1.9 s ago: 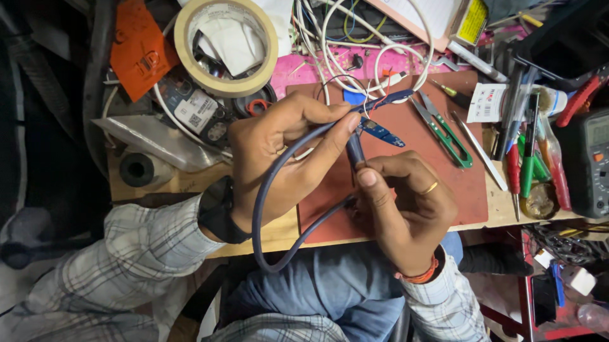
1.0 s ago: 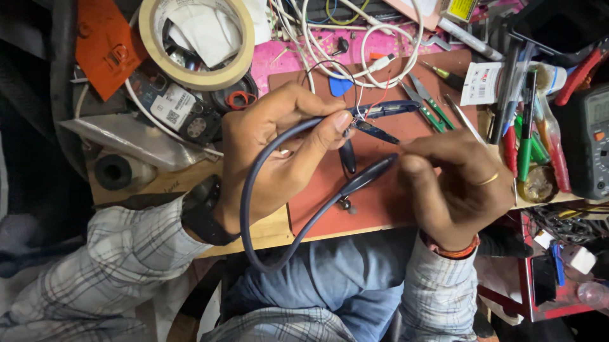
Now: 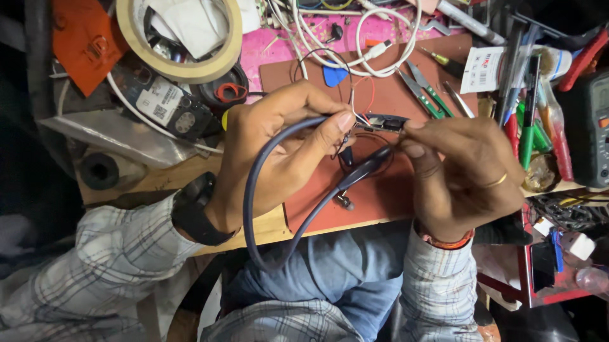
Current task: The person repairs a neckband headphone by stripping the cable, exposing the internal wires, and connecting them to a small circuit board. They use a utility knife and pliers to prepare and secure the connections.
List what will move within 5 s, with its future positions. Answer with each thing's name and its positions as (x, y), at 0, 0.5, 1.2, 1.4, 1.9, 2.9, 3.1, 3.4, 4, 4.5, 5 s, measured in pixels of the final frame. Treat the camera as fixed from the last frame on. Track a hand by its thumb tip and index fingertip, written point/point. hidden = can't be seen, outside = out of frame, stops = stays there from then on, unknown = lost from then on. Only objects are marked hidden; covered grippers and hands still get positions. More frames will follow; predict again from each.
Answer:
dark blue neckband headphone: (266, 150) (273, 152) (269, 152) (265, 148) (264, 148) (259, 147) (260, 151) (266, 156) (278, 161) (295, 171) (305, 182)
small blue circuit board: (383, 132) (381, 131) (384, 130) (378, 132) (376, 130) (385, 138) (386, 128) (390, 141) (395, 145) (384, 146) (370, 165)
left hand: (343, 117)/(340, 117) (351, 118)/(339, 124) (343, 116)/(336, 114) (343, 110)/(334, 115) (339, 111)/(331, 113) (342, 109)/(333, 115) (341, 111)/(331, 119) (345, 119)/(337, 116) (347, 135)/(342, 114) (361, 145)/(352, 125) (369, 158)/(364, 145)
right hand: (411, 128)/(421, 126) (413, 124)/(423, 116) (412, 133)/(425, 134) (402, 141)/(419, 135) (398, 141)/(414, 129) (400, 143)/(421, 137) (405, 130)/(423, 127) (404, 141)/(427, 141) (408, 151)/(427, 139) (367, 174)/(407, 131) (384, 163)/(393, 134)

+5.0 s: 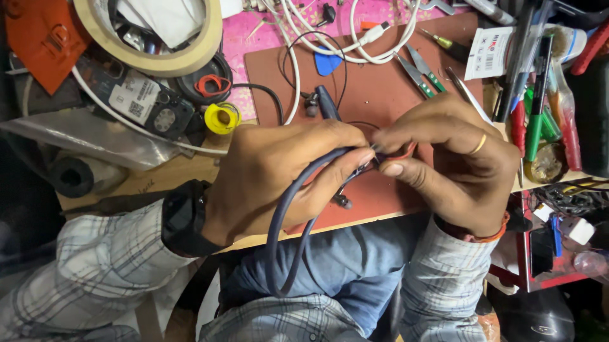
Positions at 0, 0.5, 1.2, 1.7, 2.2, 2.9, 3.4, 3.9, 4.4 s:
dark blue neckband headphone: (297, 184) (297, 186) (301, 188) (294, 183) (281, 177) (265, 165) (270, 160) (257, 161) (232, 139)
small blue circuit board: (367, 165) (384, 180) (375, 188) (381, 192) (385, 198) (382, 202) (391, 198) (388, 195) (376, 136)
left hand: (366, 158)/(360, 144) (366, 161)/(361, 152) (367, 164)/(360, 155) (368, 164)/(368, 155) (373, 170)/(373, 161) (368, 166)/(368, 158) (373, 158)/(372, 157) (367, 164)/(367, 154) (343, 117)/(344, 104)
right hand: (382, 161)/(393, 129) (392, 162)/(398, 144) (378, 162)/(388, 147) (379, 162)/(409, 112) (384, 165)/(418, 135) (383, 158)/(414, 120) (382, 159)/(418, 114) (398, 146)/(424, 121) (384, 148)/(416, 138)

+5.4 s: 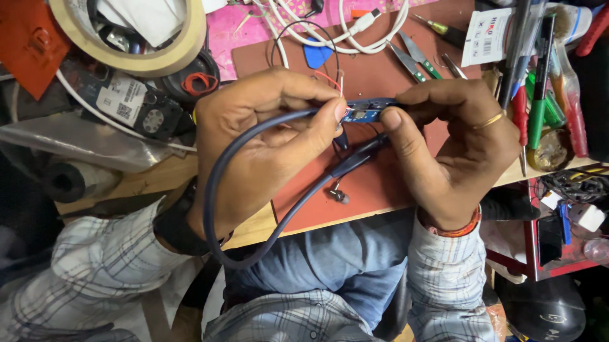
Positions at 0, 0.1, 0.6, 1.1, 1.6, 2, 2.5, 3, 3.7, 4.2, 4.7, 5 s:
dark blue neckband headphone: (234, 147) (236, 152) (248, 164) (245, 154) (237, 149) (217, 139) (218, 146) (221, 155) (236, 159) stops
small blue circuit board: (364, 116) (364, 116) (386, 118) (398, 111) (390, 112) (390, 115) (380, 110) (373, 121) (370, 124) (375, 122) (380, 124) (381, 123)
left hand: (337, 110)/(337, 104) (337, 115)/(335, 104) (339, 126)/(338, 106) (337, 132)/(338, 100) (330, 115)/(327, 97) (332, 117)/(334, 95) (340, 123)/(337, 105) (338, 120)/(334, 102) (338, 119)/(343, 105) (339, 116)/(342, 101) stops
right hand: (389, 107)/(416, 95) (388, 107)/(415, 95) (395, 116)/(438, 97) (430, 102)/(447, 92) (424, 107)/(437, 101) (420, 118)/(438, 105) (402, 119)/(424, 95) (381, 128)/(402, 120) (373, 134)/(397, 124) (377, 119)/(403, 117) (381, 120)/(406, 118) (384, 120)/(409, 118)

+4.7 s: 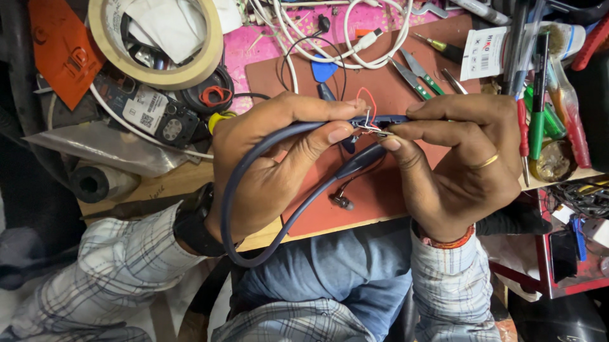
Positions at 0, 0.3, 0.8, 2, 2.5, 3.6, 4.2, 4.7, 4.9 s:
dark blue neckband headphone: (247, 160) (249, 162) (257, 178) (263, 173) (261, 173) (272, 180) (261, 169) (259, 169) (267, 176)
small blue circuit board: (381, 132) (382, 131) (380, 139) (380, 139) (369, 142) (376, 137) (376, 123) (370, 111) (371, 115)
left hand: (342, 125)/(340, 108) (344, 125)/(342, 111) (343, 140)/(339, 117) (351, 144)/(345, 127) (343, 151)/(336, 130) (348, 144)/(350, 136) (338, 124)/(343, 114) (334, 119)/(336, 109) (336, 126)/(333, 114)
right hand: (382, 128)/(406, 127) (384, 128)/(408, 127) (382, 137)/(417, 132) (384, 142)/(413, 130) (384, 142)/(417, 135) (393, 133)/(413, 120) (395, 127)/(425, 113) (358, 152)/(372, 146) (322, 173)/(334, 156)

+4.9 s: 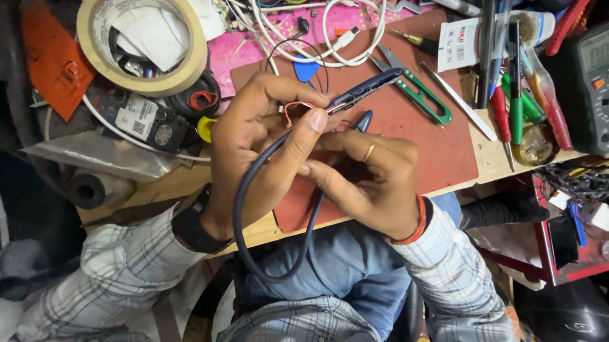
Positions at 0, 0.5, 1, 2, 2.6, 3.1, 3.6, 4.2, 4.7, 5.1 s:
dark blue neckband headphone: (254, 168) (255, 172) (290, 185) (300, 218) (294, 186) (297, 185) (296, 189) (300, 197) (297, 193) (299, 190)
small blue circuit board: (348, 104) (352, 104) (380, 129) (345, 164) (315, 121) (313, 117) (326, 132) (340, 149) (339, 149) (325, 119)
left hand: (316, 116)/(313, 105) (313, 122)/(310, 107) (345, 168)/(338, 132) (319, 180)/(330, 159) (298, 126)/(313, 86) (299, 121)/(309, 84) (312, 136)/(323, 98) (320, 151)/(321, 133) (318, 144)/(317, 119) (307, 126)/(304, 112)
right hand: (308, 164)/(318, 147) (358, 127)/(394, 101) (411, 115)/(414, 101) (347, 155)/(350, 138) (311, 194)/(326, 122) (312, 179)/(340, 127) (359, 137)/(379, 114) (351, 131)/(371, 122) (360, 138)/(375, 131) (339, 176)/(358, 158)

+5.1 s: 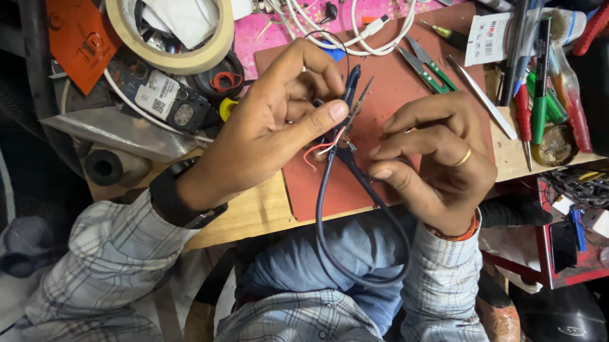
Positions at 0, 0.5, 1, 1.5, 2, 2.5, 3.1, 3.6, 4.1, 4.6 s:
dark blue neckband headphone: (326, 175) (331, 178) (340, 188) (335, 178) (335, 176) (333, 180) (331, 188) (336, 199) (339, 192) (331, 182)
small blue circuit board: (358, 105) (368, 123) (374, 132) (371, 137) (368, 137) hidden hidden hidden (371, 176) (391, 147)
left hand: (340, 110)/(336, 96) (341, 132)/(370, 105) (333, 214)/(373, 138) (340, 142)/(348, 138) (349, 135)/(353, 128) (348, 137)/(354, 130) (341, 130)/(361, 124) (353, 174)/(373, 138) (348, 188)/(380, 97) (344, 162)/(370, 61)
right hand: (368, 163)/(387, 147) (409, 126)/(417, 122) (407, 123)/(412, 124) (404, 124)/(410, 125) (370, 183)/(370, 170) (376, 172)/(388, 154) (386, 166)/(384, 139) (368, 109)/(369, 95) (388, 136)/(393, 120) (392, 144)/(386, 127)

